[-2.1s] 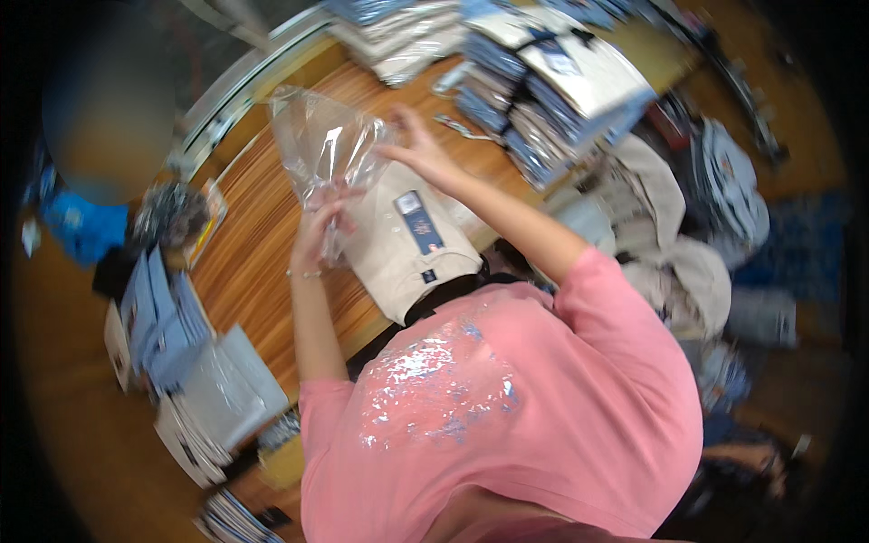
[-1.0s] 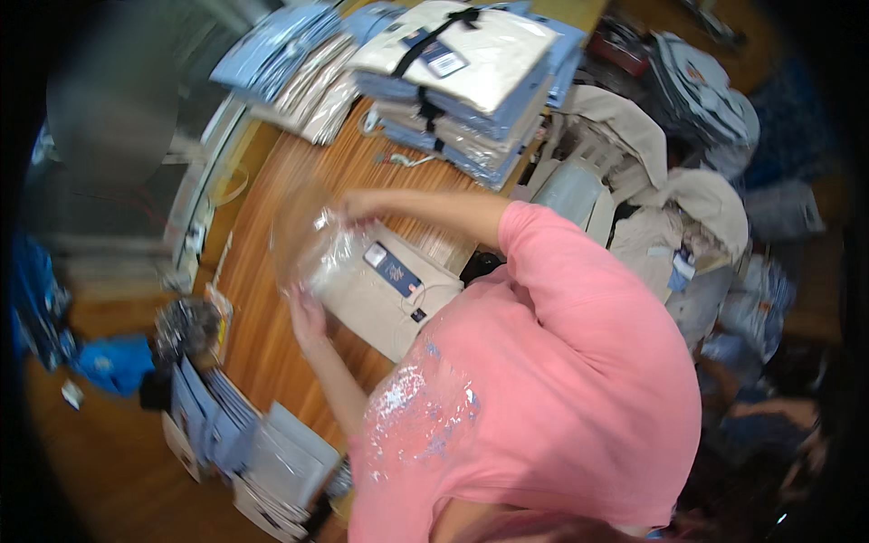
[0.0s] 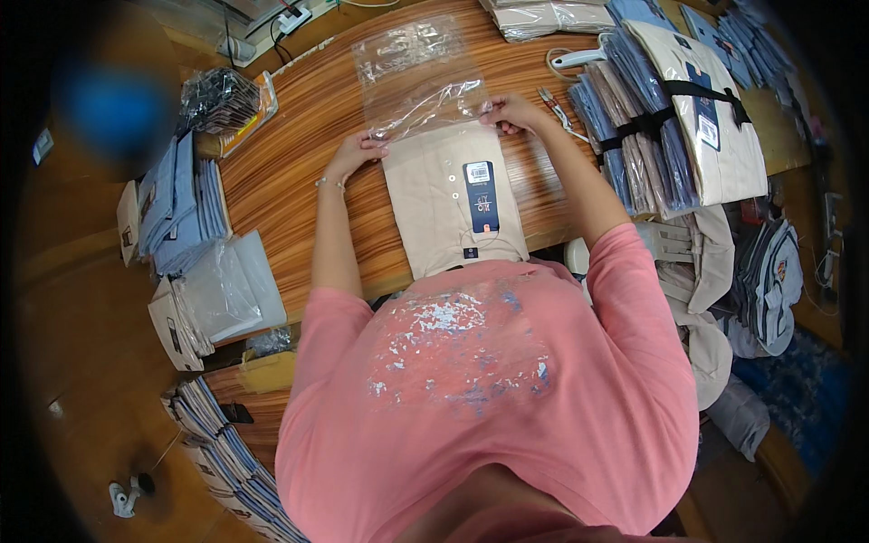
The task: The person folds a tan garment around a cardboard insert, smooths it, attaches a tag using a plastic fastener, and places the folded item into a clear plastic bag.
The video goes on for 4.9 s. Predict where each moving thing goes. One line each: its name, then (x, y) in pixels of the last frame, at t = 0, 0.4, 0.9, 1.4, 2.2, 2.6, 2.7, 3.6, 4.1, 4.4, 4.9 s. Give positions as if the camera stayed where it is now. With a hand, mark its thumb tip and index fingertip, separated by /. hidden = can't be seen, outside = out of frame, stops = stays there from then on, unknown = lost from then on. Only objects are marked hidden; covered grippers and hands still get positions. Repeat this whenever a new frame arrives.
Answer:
folded tan garment with tag: (454, 198) (454, 198) (454, 198) (454, 198) (432, 143) (427, 113) (382, 93) (417, 121) (412, 124) (408, 113) (407, 125)
clear plastic bag: (421, 79) (417, 78) (428, 105) (436, 166) (434, 151) (423, 119) (374, 102) (418, 131) (417, 137) (413, 125) (415, 135)
left hand: (388, 147)/(388, 138) (387, 143)/(383, 137) (392, 173)/(390, 166) (405, 241)/(402, 234) (419, 234)/(383, 190) (435, 179)/(405, 141) (388, 154)/(372, 131) (445, 209)/(442, 194) (442, 199)/(434, 182) (448, 181)/(432, 161) (459, 205)/(445, 178)
right hand: (481, 118)/(483, 115) (479, 116)/(475, 111) (493, 141)/(491, 128) (506, 219)/(504, 199) (503, 194)/(500, 188) (414, 185)/(404, 177) (382, 159)/(373, 130) (447, 179)/(441, 173) (438, 167)/(416, 156) (438, 153)/(414, 139) (442, 170)/(424, 153)

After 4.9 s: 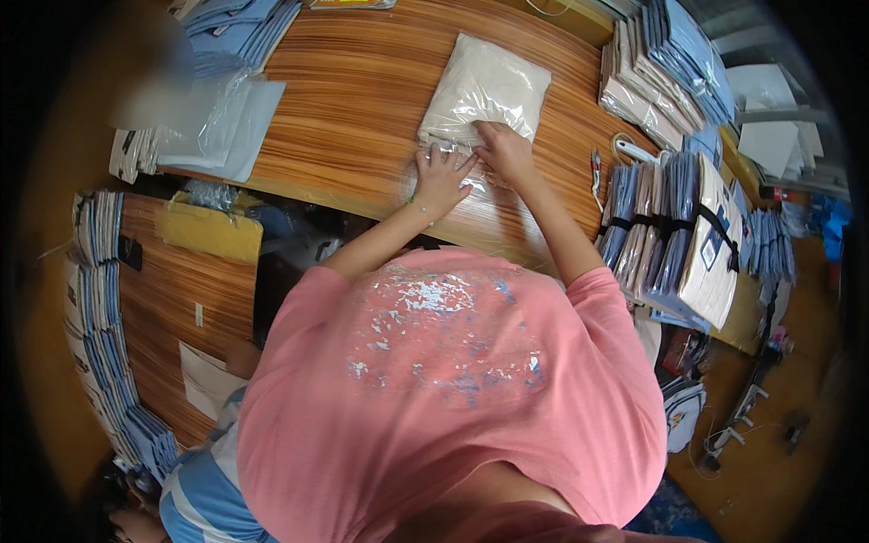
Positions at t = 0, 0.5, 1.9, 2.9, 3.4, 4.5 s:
clear plastic bag: (482, 109) (483, 119) (472, 121) (477, 123) (478, 125) (476, 132)
left hand: (470, 186)/(475, 158) (450, 166)/(452, 148) (478, 161)/(497, 140) unknown
right hand: (481, 149)/(478, 126) (458, 178)/(454, 162) (504, 199)/(504, 194) (502, 228)/(500, 217) (516, 230)/(510, 216) (533, 206)/(530, 196)

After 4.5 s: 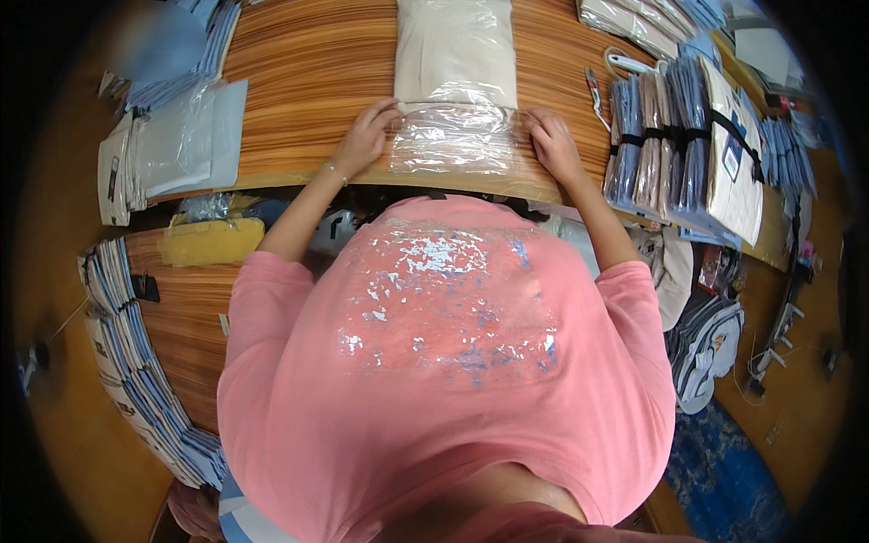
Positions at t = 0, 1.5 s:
clear plastic bag: (455, 73) (458, 44)
left hand: (395, 132)/(408, 115) (394, 46)/(401, 58)
right hand: (534, 137)/(528, 126) (511, 66)/(511, 68)

